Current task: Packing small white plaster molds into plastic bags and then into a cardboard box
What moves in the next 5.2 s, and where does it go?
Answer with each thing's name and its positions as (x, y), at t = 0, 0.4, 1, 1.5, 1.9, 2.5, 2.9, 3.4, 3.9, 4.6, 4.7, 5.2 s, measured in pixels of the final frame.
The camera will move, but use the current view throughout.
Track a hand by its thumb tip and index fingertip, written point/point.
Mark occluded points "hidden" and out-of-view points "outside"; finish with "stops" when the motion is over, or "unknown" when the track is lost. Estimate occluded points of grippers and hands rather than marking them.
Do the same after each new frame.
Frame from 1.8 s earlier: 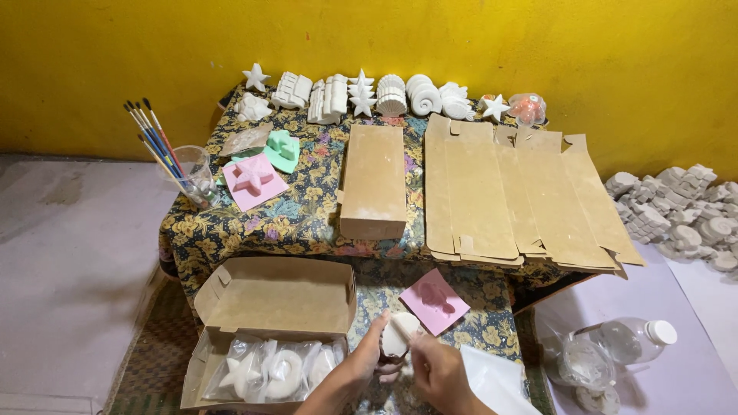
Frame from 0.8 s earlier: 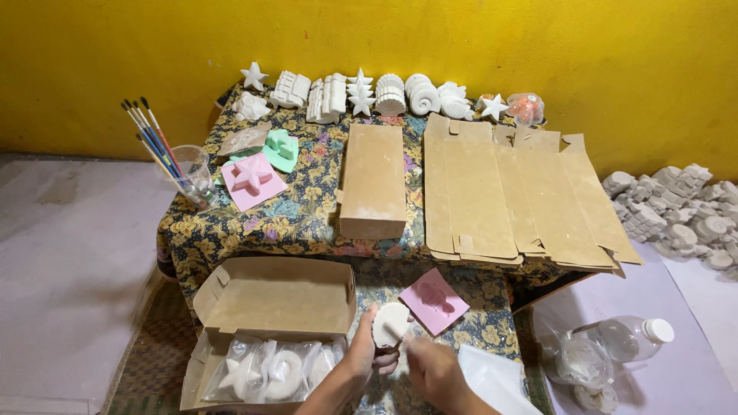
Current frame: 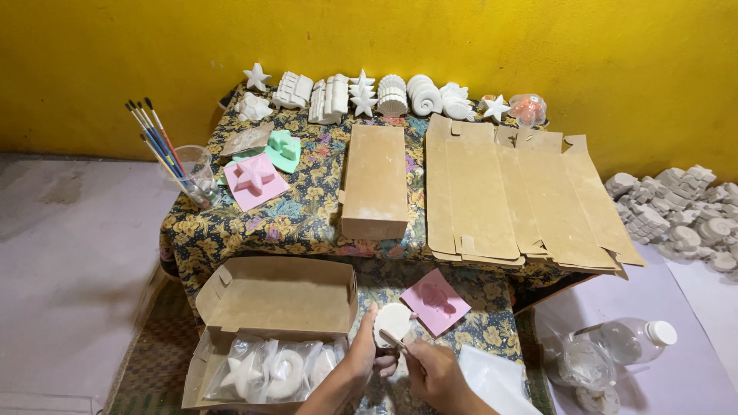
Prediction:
white plaster scallop shell: (392, 325) (394, 326) (393, 324) (403, 336) (399, 337) (400, 340) (399, 327) stops
flat scraping stick: (393, 340) (395, 343) (397, 335) (430, 327) (418, 328) (420, 335) (418, 325) (409, 339) (407, 347) (416, 330) (408, 348) (412, 342)
left hand: (375, 304)/(419, 321) (378, 306)/(416, 328) (376, 304)/(413, 335) (383, 306)/(407, 325) (396, 309)/(407, 331) (399, 311)/(409, 338) (393, 313)/(406, 335) (396, 313)/(406, 338) (394, 313)/(409, 332) (391, 310)/(403, 331) (391, 311)/(406, 331) (390, 310)/(400, 330)
right hand: (408, 352)/(405, 359) (408, 351)/(404, 349) (413, 345)/(413, 357) (408, 352)/(413, 317) (426, 343)/(424, 338) (427, 344)/(426, 349) (427, 341)/(423, 337) (423, 351)/(423, 361) (418, 355)/(416, 346) (421, 351)/(419, 345) (417, 356)/(415, 352) (413, 355)/(415, 345)

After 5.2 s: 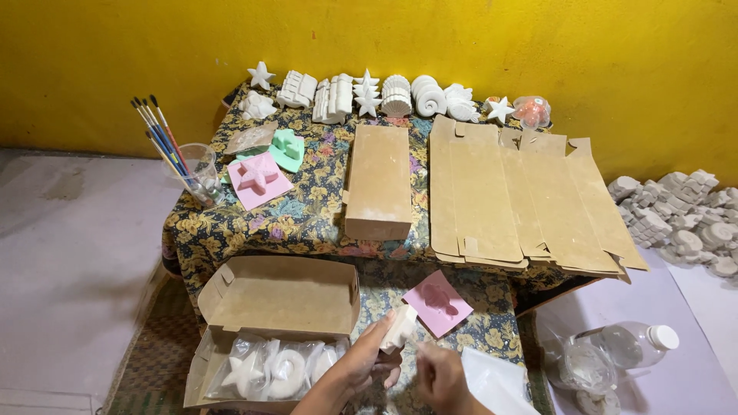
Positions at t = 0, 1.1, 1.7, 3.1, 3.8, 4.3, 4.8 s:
white plaster scallop shell: (399, 329) (411, 346) (401, 331) (412, 376) stops
flat scraping stick: (414, 344) (437, 336) (413, 352) (418, 338) stops
translucent plastic bag: (499, 380) (499, 380) (499, 380) (499, 380) outside (520, 381) (435, 363)
left hand: (393, 311)/(403, 331) (414, 326)/(426, 337) (384, 307)/(429, 327) (411, 380)/(401, 345) outside outside/(519, 403) (444, 390)/(450, 374)
right hand: (416, 357)/(418, 346) (408, 369)/(418, 318) (421, 356)/(418, 345) (415, 403)/(410, 352) outside/(505, 409) (549, 379)/(535, 384) (474, 411)/(475, 386)

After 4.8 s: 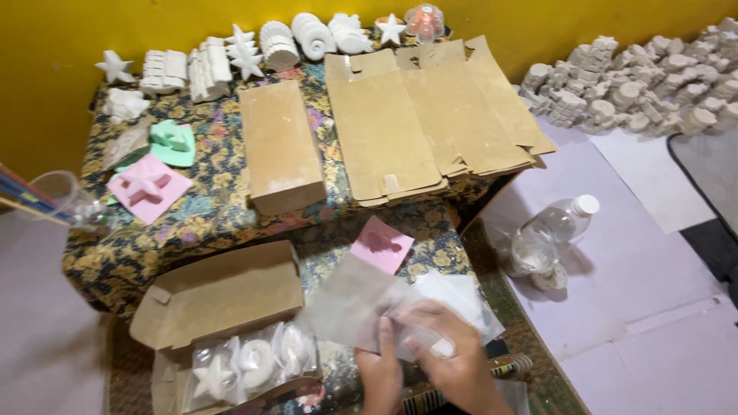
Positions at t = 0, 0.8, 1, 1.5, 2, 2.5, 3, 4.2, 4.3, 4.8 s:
white plaster scallop shell: (372, 321) (372, 321) (372, 321) (372, 321) (372, 321) (372, 321) (372, 345) (357, 325) stops
translucent plastic bag: (363, 307) (298, 351) (304, 356) (311, 371) (336, 351) (299, 349) (293, 348) (326, 338) stops
left hand: (391, 323)/(395, 307) (325, 345)/(331, 354) (340, 349)/(347, 362) (356, 361)/(354, 376) (346, 353)/(333, 340) (287, 350)/(277, 340) (282, 351)/(266, 338) (346, 351)/(324, 329) (350, 352)/(328, 327) (363, 360)/(329, 327)
right hand: (412, 333)/(409, 311) (381, 332)/(378, 326) (380, 339)/(372, 329) (374, 351)/(366, 334) (361, 371)/(359, 335) (379, 328)/(387, 294) (373, 362)/(365, 331) (373, 331)/(382, 283) (367, 336)/(377, 285) (361, 339)/(376, 284)

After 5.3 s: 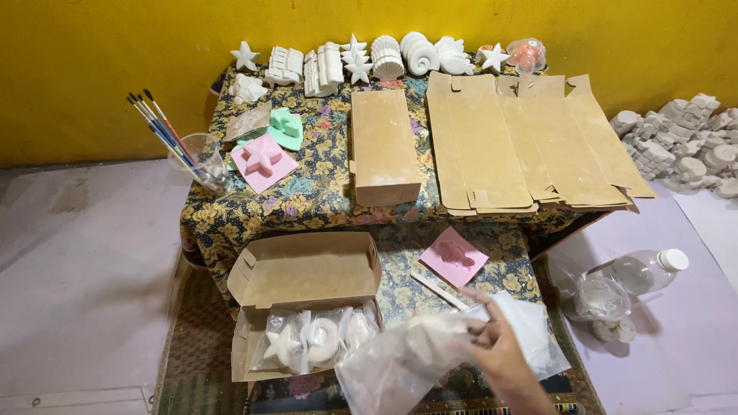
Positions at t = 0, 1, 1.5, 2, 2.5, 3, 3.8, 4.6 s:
white plaster scallop shell: (431, 340) (418, 289) (429, 291) (432, 307) (437, 318) (449, 314) (442, 318) (422, 305)
translucent plastic bag: (401, 360) (425, 324) (433, 320) (428, 329) (437, 311) (453, 295) (457, 319) (435, 323)
right hand: (447, 346)/(461, 289) (454, 267)/(445, 238) (441, 303)/(427, 296) (426, 318)/(417, 295) (444, 292)/(449, 298) (460, 274)/(470, 278) (454, 346)/(442, 301) (447, 341)/(477, 347)

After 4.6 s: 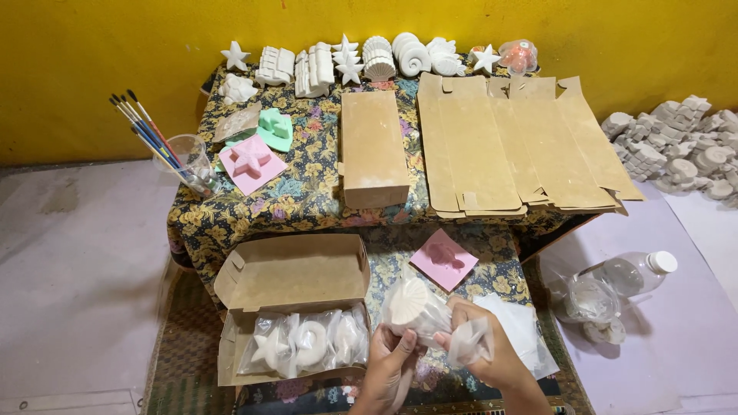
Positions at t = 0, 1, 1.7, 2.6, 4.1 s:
white plaster scallop shell: (411, 303) (438, 317) (425, 299) (416, 313) (406, 293)
translucent plastic bag: (423, 322) (429, 340) (412, 320) (425, 298) (406, 290)
left hand: (416, 333)/(415, 326) (443, 339)/(407, 352) (419, 319)/(423, 315) (407, 299)/(411, 305) (395, 299)/(350, 255)
right hand: (434, 339)/(463, 345) (444, 321)/(459, 314) (437, 287)/(424, 281) (442, 302)/(436, 311) (426, 299)/(443, 257)

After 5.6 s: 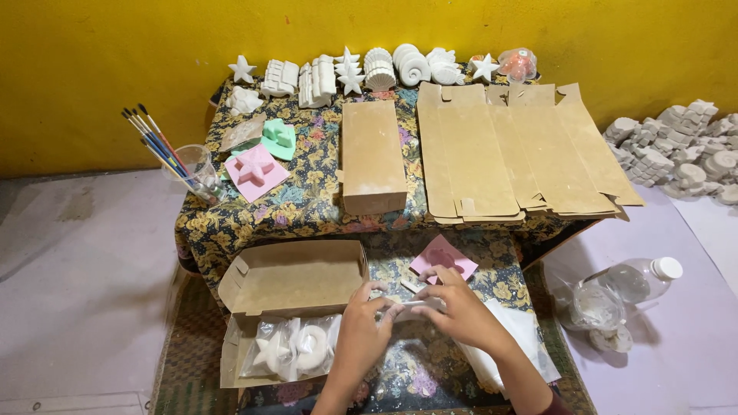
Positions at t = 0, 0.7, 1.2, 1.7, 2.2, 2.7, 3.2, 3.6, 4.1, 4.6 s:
white plaster scallop shell: (404, 311) (406, 316) (375, 319) (350, 326) (421, 304) (370, 327) (325, 328) (327, 333) (338, 334) (345, 336)
translucent plastic bag: (404, 308) (406, 315) (376, 319) (352, 327) (423, 306) (371, 322) (327, 325) (330, 324) (340, 327) (346, 331)
open cardboard box with hinged lid: (293, 314) (293, 314) (293, 314) (291, 312) (370, 298) stops
left hand: (399, 309)/(397, 306) (397, 322)/(403, 315) (288, 336)/(280, 321) (217, 350)/(226, 338) (300, 346)/(301, 331) (313, 348)/(302, 327) (309, 349)/(303, 331) (344, 349)/(344, 320) (348, 341)/(344, 319) (348, 356)/(345, 322)
right hand: (412, 311)/(414, 304) (417, 329)/(415, 318) (400, 313)/(400, 315) (374, 318)/(371, 321) (443, 299)/(437, 301) (389, 321)/(387, 317) (340, 325)/(339, 335) (348, 335)/(340, 322) (352, 370)/(347, 311) (364, 354)/(359, 323)

